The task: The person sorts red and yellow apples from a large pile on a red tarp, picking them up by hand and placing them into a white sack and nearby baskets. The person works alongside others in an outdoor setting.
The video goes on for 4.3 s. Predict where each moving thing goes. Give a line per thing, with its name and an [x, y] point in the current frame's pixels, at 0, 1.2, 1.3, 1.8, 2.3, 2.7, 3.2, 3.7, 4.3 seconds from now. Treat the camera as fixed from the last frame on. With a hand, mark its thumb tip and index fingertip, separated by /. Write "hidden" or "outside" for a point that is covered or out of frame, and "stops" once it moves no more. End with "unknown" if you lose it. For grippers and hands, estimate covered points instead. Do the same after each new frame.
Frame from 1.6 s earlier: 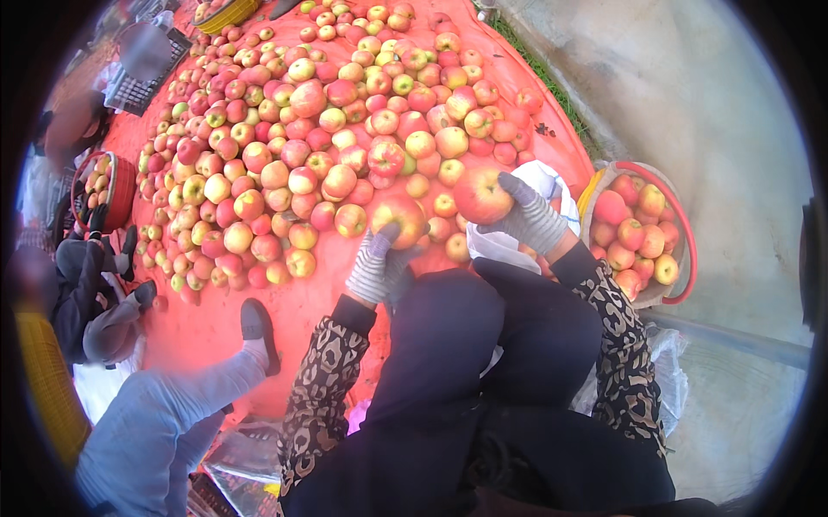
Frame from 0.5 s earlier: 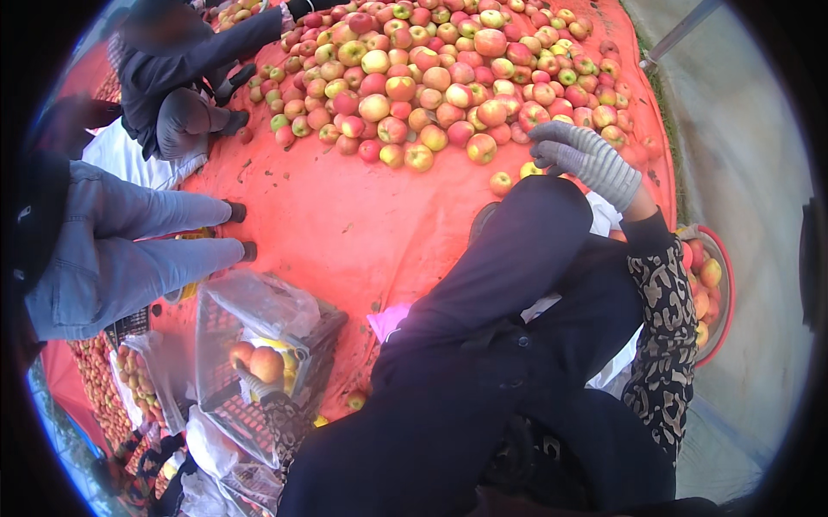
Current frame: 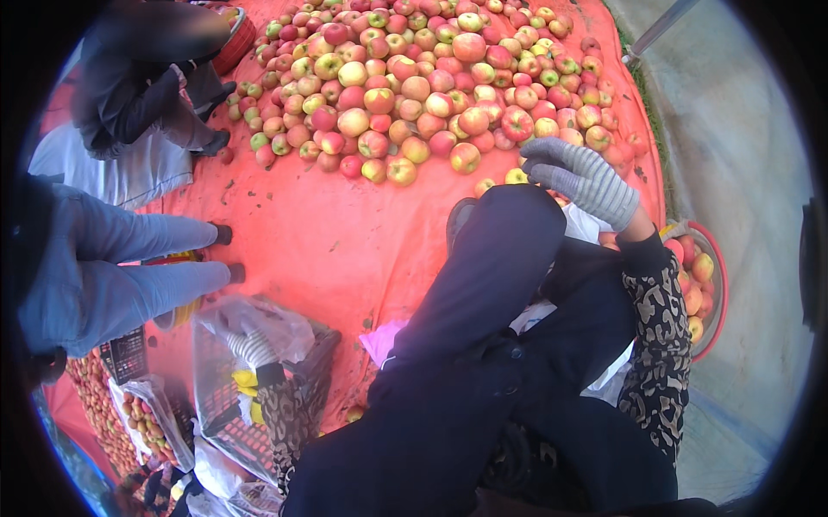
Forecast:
yellow-green blushed apple: [401, 172] [442, 173] [473, 169] [561, 155] [558, 163] [536, 124] [318, 213] [317, 236] [315, 249]
yellow and red apple: [464, 158] [464, 158] [464, 158] [466, 159] [460, 176] [388, 195] [276, 299] [272, 313] [282, 304]
left hand: [243, 315]/[223, 313] [408, 147]/[444, 158] [439, 144]/[459, 150] [466, 178]/[455, 150] [462, 178]/[447, 168] [350, 180]/[395, 176] [244, 313]/[272, 269] [263, 328]/[272, 287] [263, 326]/[277, 282]
right hand: [538, 171]/[525, 155] [520, 173]/[508, 160] [507, 169]/[495, 158] [573, 146]/[554, 144] [571, 158]/[558, 153] [552, 112]/[532, 113] [321, 201]/[312, 178] [317, 227]/[307, 210] [313, 241]/[303, 217]

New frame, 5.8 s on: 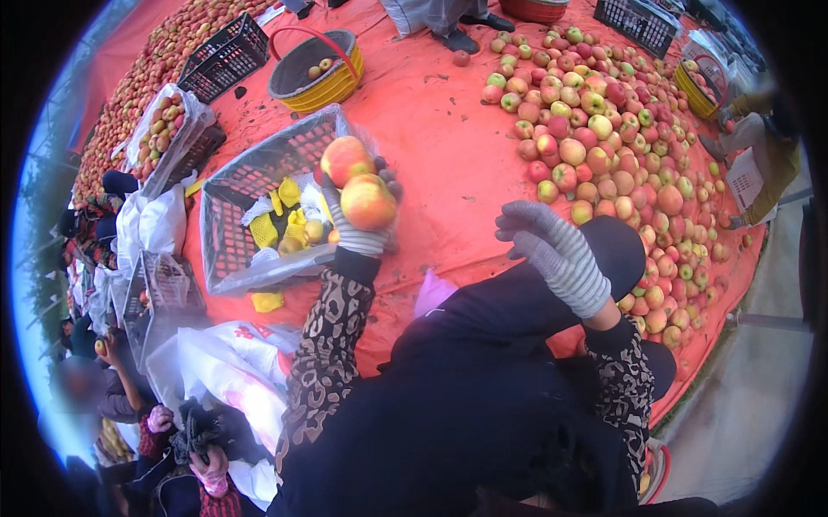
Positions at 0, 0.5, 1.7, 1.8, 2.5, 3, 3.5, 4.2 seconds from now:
yellow-green blushed apple: [367, 203] [314, 239] hidden hidden hidden hidden hidden hidden
yellow and red apple: [347, 162] [315, 209] hidden hidden hidden hidden hidden hidden
plastic-lined crate: [285, 207] [285, 207] [448, 182] [448, 183] [591, 204] stops
pale red apple: [607, 300] [607, 300] [607, 300] [607, 300] [589, 305] [636, 278] [470, 167] hidden
left hand: [319, 176]/[373, 163] [313, 204]/[293, 205] [482, 151]/[478, 155] [476, 151]/[473, 155] [563, 310]/[586, 305] [619, 258]/[617, 256] [464, 142]/[453, 152] [599, 248]/[597, 252]
right hand: [521, 240]/[507, 211] [644, 226]/[634, 199] [666, 340]/[673, 326] [661, 340]/[667, 327] [578, 359]/[577, 363] [590, 345]/[593, 344] [574, 342]/[578, 334] [594, 326]/[592, 323]

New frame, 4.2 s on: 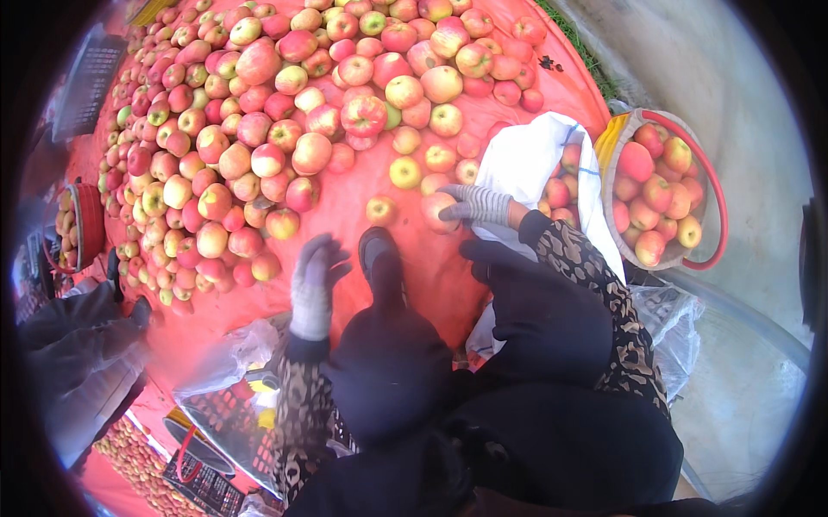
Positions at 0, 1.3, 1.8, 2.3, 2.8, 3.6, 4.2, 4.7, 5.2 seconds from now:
pink-yellow apple: [441, 211] [245, 395] hidden hidden hidden hidden hidden hidden hidden
red apple: [468, 145] [481, 134] [435, 151] [413, 168] [412, 172] [499, 166] [529, 178] [551, 179] [561, 217]
left hand: [319, 253]/[327, 237] [251, 406]/[241, 404] [379, 160]/[388, 144] [425, 181]/[402, 143] [400, 163]/[396, 145] [397, 162]/[412, 158] [419, 178]/[426, 176] [415, 183]/[422, 179] [403, 184]/[409, 180]
right hand: [442, 219]/[439, 202] [488, 146]/[483, 121] [455, 126]/[433, 147] [440, 155]/[424, 156] [433, 165]/[422, 159] [523, 163]/[495, 165] [550, 167]/[515, 167] [572, 180]/[555, 165] [561, 237]/[567, 222]

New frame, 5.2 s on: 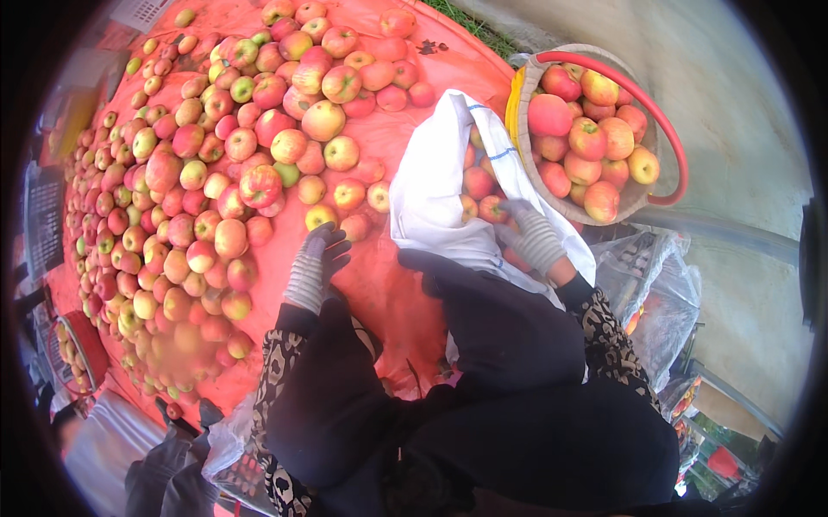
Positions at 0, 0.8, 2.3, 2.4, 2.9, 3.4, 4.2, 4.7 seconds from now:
red apple with yellow patch: [349, 195] [337, 207] [284, 225] [281, 233] [255, 253] [267, 255] [223, 390] [291, 475]
pale yellow-pink apple: [379, 196] hidden [317, 250] [311, 258] [283, 270] [295, 279] [270, 414] [314, 476]
yellow apple: [321, 218] [321, 218] [321, 218] [321, 218] [321, 224] [320, 231] [247, 353] [295, 454]
left hand: [320, 234]/[330, 224] [304, 229]/[323, 222] [260, 236]/[294, 213] [259, 245]/[292, 225] [236, 265]/[271, 246] [249, 265]/[281, 253] [220, 403]/[228, 361] [289, 483]/[289, 466]
right hand: [499, 229]/[502, 210] [342, 197]/[333, 191] [342, 194]/[327, 209] [342, 182]/[329, 193] [339, 228]/[316, 220] [320, 212]/[319, 225] [263, 332]/[241, 322] [309, 205]/[304, 202]

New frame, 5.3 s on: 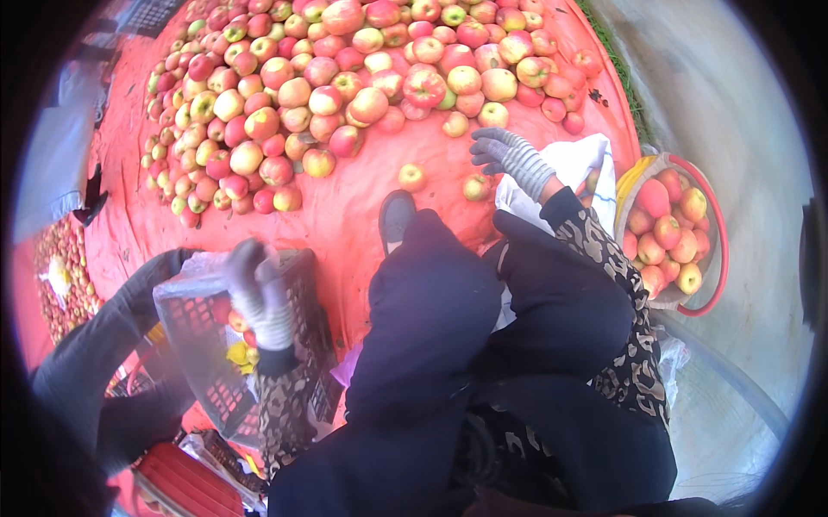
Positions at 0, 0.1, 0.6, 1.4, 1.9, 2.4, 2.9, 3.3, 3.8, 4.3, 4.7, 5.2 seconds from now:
small yellow-red apple: [411, 177] [411, 177] [412, 183] [468, 178] [517, 176] [653, 338] hidden hidden hidden hidden hidden hidden
small green-red apple: [476, 187] [476, 187] [470, 188] [543, 168] [567, 182] [669, 366] [622, 380] hidden hidden hidden hidden hidden
large ribbed red apple: [424, 87] [424, 87] [424, 87] [424, 87] [424, 87] [424, 87] [424, 87] [424, 87] [411, 90] [180, 308] hidden hidden
left hand: [263, 267]/[253, 242] [371, 210]/[362, 181] [403, 168]/[411, 171] [461, 206]/[482, 185] [514, 148]/[511, 163] [414, 118]/[422, 125] [393, 128]/[400, 134] [417, 142]/[405, 113] [419, 100]/[389, 73] [161, 323]/[183, 294] [237, 337]/[221, 343] [361, 151]/[340, 108]
right hand: [482, 143]/[472, 137] [481, 152]/[474, 144] [485, 170]/[475, 168] [562, 172]/[532, 160] [599, 189]/[551, 159] [653, 341]/[665, 334] [635, 387]/[634, 399] [627, 210]/[633, 197] [494, 187]/[491, 171] [505, 184]/[499, 175] [498, 185]/[492, 175] [495, 191]/[490, 181]

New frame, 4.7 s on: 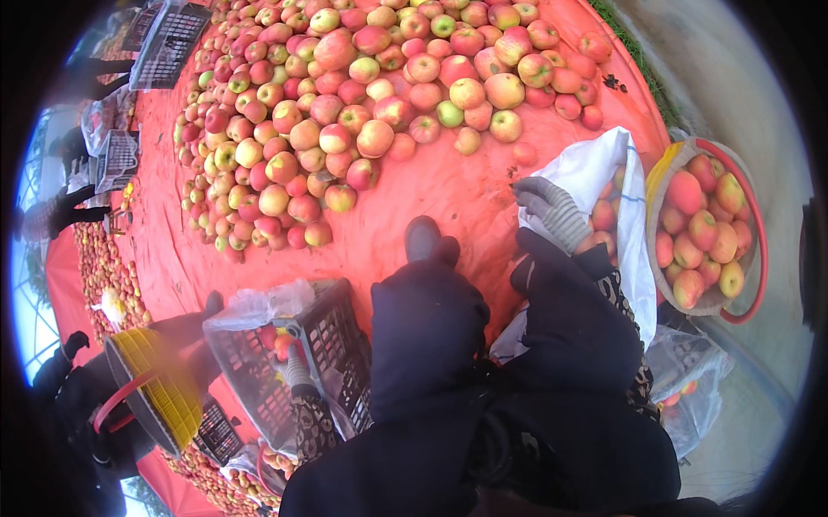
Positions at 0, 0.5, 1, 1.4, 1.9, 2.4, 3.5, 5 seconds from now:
orange-red apple: [374, 138] [374, 138] [417, 153] [489, 191] [498, 190] [379, 204] hidden hidden
red and cream apple: [335, 138] [335, 138] [335, 138] [338, 133] [357, 144] [334, 195] hidden hidden
golden blushed apple: [340, 198] [340, 198] [340, 198] [340, 198] [340, 198] [340, 198] [340, 198] [401, 211]
left hand: [287, 346]/[273, 351] [385, 176]/[358, 138] [394, 140]/[425, 152] [358, 142]/[326, 125] [326, 135]/[369, 136] [316, 200]/[372, 167] [310, 359]/[317, 364] [367, 198]/[405, 201]
right hand: [524, 199]/[518, 188] [523, 205]/[518, 194] [510, 181]/[494, 178] [507, 177]/[486, 175] [520, 168]/[496, 177] [367, 223]/[377, 162] [427, 258]/[422, 225] [443, 207]/[437, 185]

